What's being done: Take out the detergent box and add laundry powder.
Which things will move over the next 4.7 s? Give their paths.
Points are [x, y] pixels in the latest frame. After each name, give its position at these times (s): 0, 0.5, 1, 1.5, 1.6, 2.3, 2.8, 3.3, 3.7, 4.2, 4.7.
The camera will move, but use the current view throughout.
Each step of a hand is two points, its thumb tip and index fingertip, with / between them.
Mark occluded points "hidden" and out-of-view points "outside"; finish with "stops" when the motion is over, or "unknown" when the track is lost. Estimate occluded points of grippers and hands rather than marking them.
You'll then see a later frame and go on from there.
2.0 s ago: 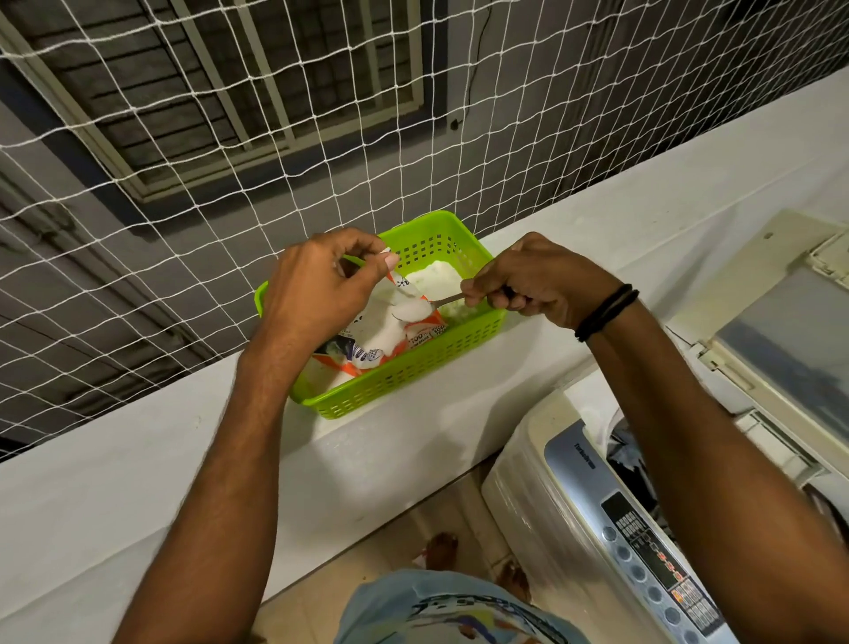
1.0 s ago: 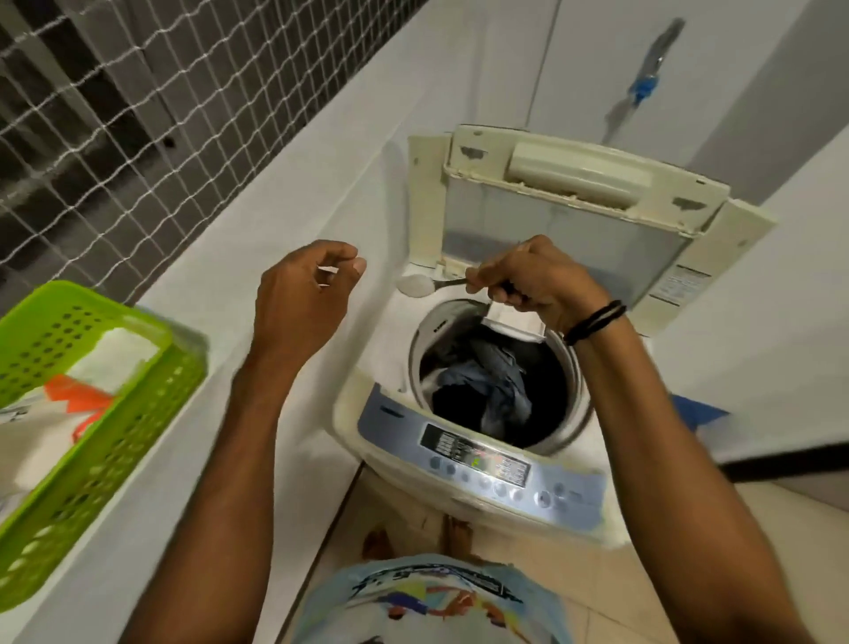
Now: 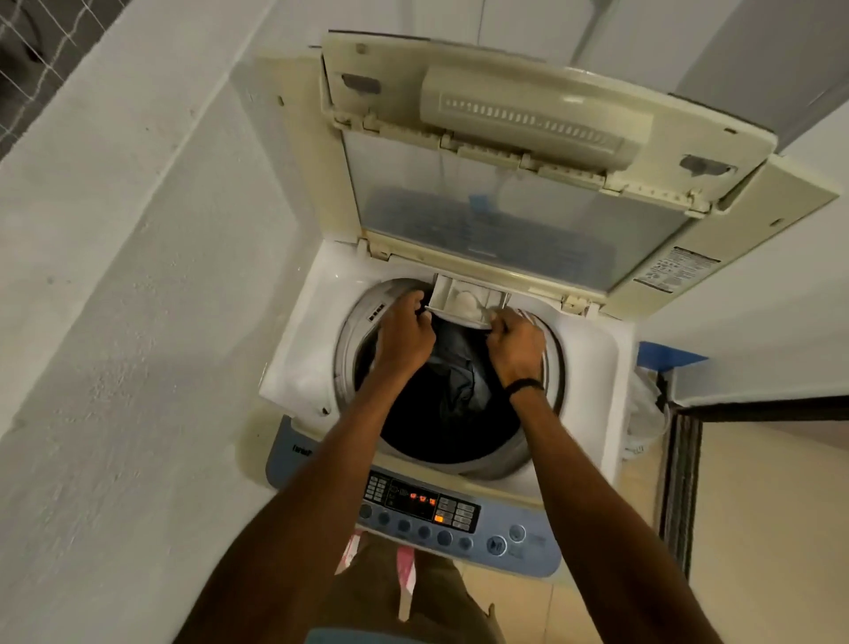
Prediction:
metal spoon: [480, 308] [482, 306] [465, 303] outside outside outside outside outside outside outside [398, 286]
left hand: [423, 313]/[420, 295] [430, 314]/[424, 292] [389, 298]/[384, 268] outside unknown
right hand: [497, 318]/[493, 325] [505, 321]/[494, 320] [484, 320]/[476, 317] [76, 421]/[47, 463] outside outside outside outside outside outside [462, 283]/[452, 297]

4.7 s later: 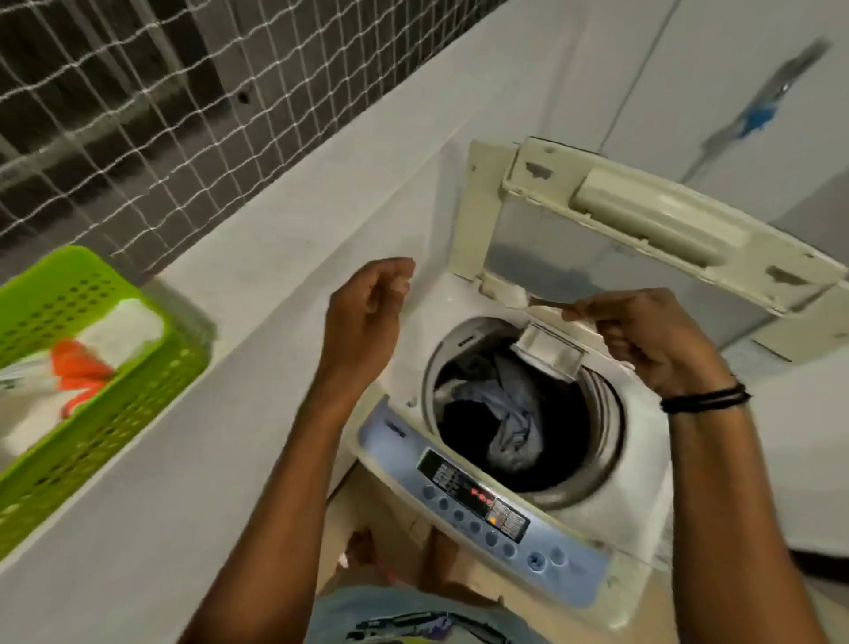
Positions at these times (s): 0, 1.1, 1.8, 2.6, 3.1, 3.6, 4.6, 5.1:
metal spoon: [533, 301] [561, 343] [569, 349] [552, 334] [226, 327] outside outside hidden
left hand: [404, 286]/[417, 270] [505, 335]/[511, 352] [510, 336]/[518, 353] [467, 319]/[486, 328] [235, 344]/[267, 325] outside outside [489, 372]/[495, 364]
right hand: [583, 308]/[570, 319] [574, 378]/[570, 367] [572, 395]/[578, 378] [562, 360]/[554, 353] [326, 317]/[304, 335] [36, 382]/[77, 381] [200, 356]/[187, 353] [561, 383]/[562, 377]

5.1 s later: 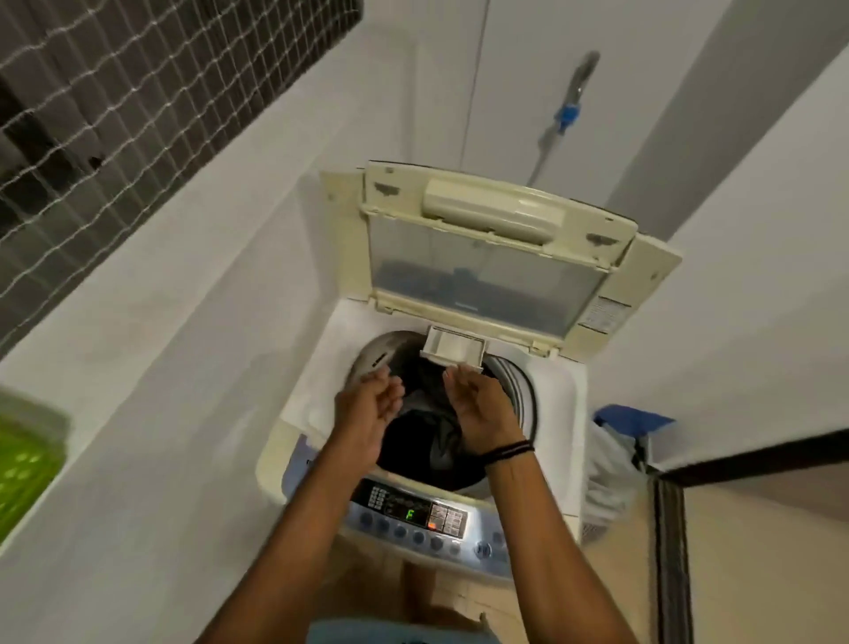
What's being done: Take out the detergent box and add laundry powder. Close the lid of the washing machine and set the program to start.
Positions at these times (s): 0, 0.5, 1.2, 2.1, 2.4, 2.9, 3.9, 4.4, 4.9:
folding washing machine lid: [488, 259] [488, 259] [488, 259] [488, 259] [488, 259] [488, 259] [475, 274] [452, 354] [443, 380]
left hand: [390, 383]/[395, 374] [443, 359]/[450, 357] [444, 349]/[448, 354] [443, 337]/[448, 350] [426, 320]/[439, 332] [445, 227]/[455, 250] [445, 235]/[399, 216] [407, 388]/[383, 379] [390, 463]/[375, 462]
right hand: [458, 375]/[456, 370] [470, 364]/[470, 364] [466, 356]/[468, 357] [468, 353]/[469, 352] [481, 344]/[479, 344] [529, 248]/[521, 253] [472, 276]/[502, 255] [435, 432]/[456, 423] [421, 480]/[432, 487]

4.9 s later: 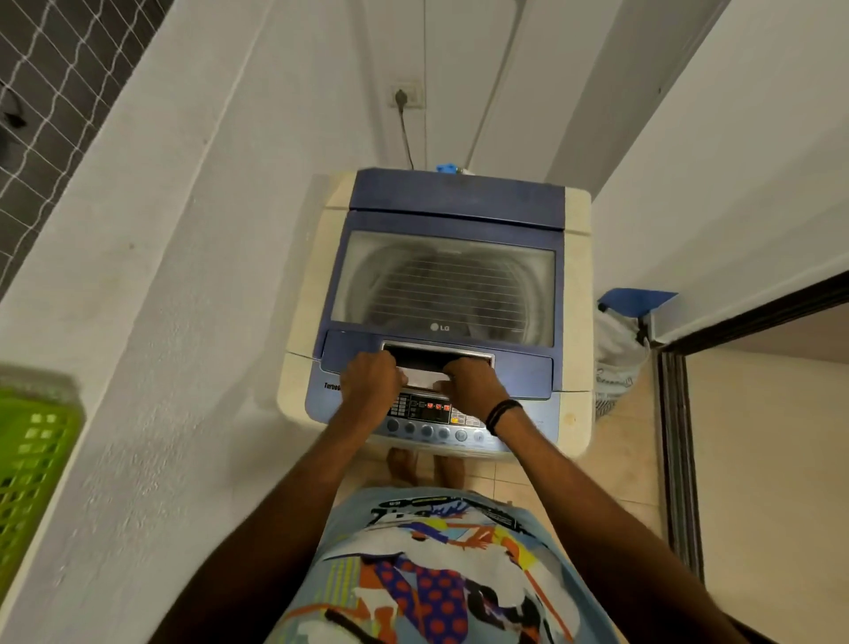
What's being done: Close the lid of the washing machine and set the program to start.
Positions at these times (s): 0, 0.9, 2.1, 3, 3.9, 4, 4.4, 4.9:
left hand: [406, 372]/[390, 374] [417, 373]/[396, 318] [409, 417]/[392, 389] [409, 454]/[393, 420] [417, 455]/[394, 404] [413, 456]/[392, 404] [404, 466]/[384, 407] [406, 467]/[385, 411]
right hand: [438, 383]/[449, 387] [449, 381]/[458, 336] [490, 444]/[490, 416] [461, 493]/[484, 447] [459, 481]/[490, 432] [461, 481]/[490, 434] [466, 482]/[489, 437] [484, 485]/[489, 435]

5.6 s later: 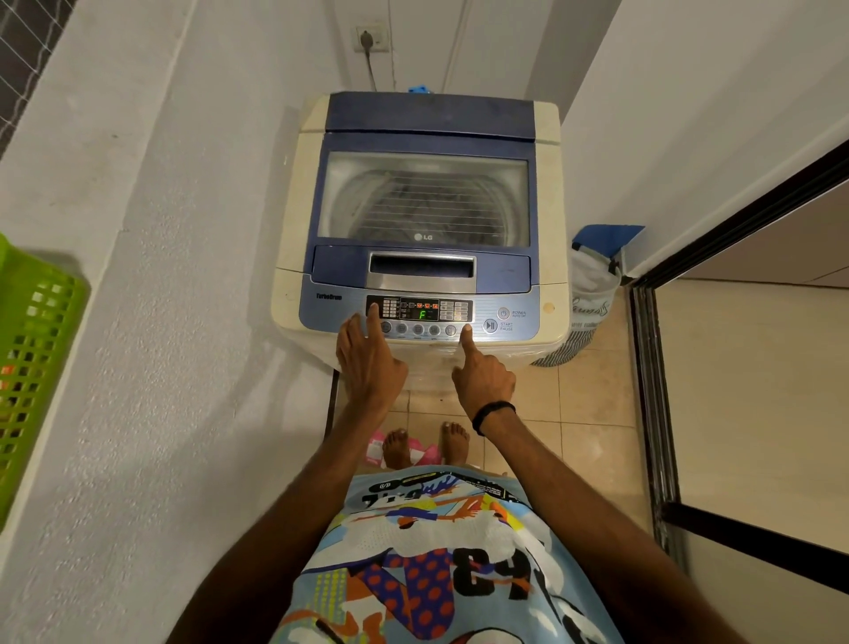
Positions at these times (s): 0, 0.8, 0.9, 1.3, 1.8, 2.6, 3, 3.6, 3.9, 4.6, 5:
left hand: [398, 361]/[373, 312] [399, 359]/[372, 309] [398, 359]/[372, 308] [394, 354]/[372, 303] [395, 339]/[377, 292] [389, 337]/[370, 292] [393, 341]/[373, 294] [404, 344]/[389, 296] [405, 344]/[390, 296] [411, 346]/[398, 299] [415, 348]/[399, 301]
right hand: [462, 367]/[474, 323] [464, 336]/[464, 357] [464, 332]/[458, 362] [468, 329]/[458, 354] [466, 339]/[459, 341] [467, 321]/[455, 353] [473, 329]/[468, 346] [495, 364]/[526, 321] [487, 372]/[512, 316] [488, 390]/[500, 323] [491, 390]/[501, 322]

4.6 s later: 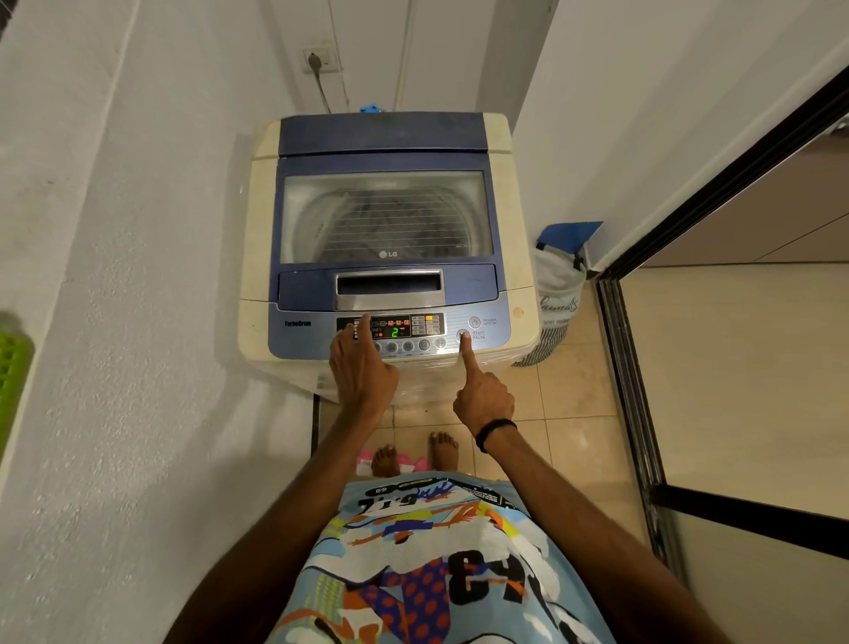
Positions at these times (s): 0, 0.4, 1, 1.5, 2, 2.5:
right hand: [467, 401]/[471, 333] [469, 401]/[471, 333] [481, 395]/[471, 333] [479, 387]/[470, 328] [473, 392]/[467, 332] [471, 387]/[464, 326]

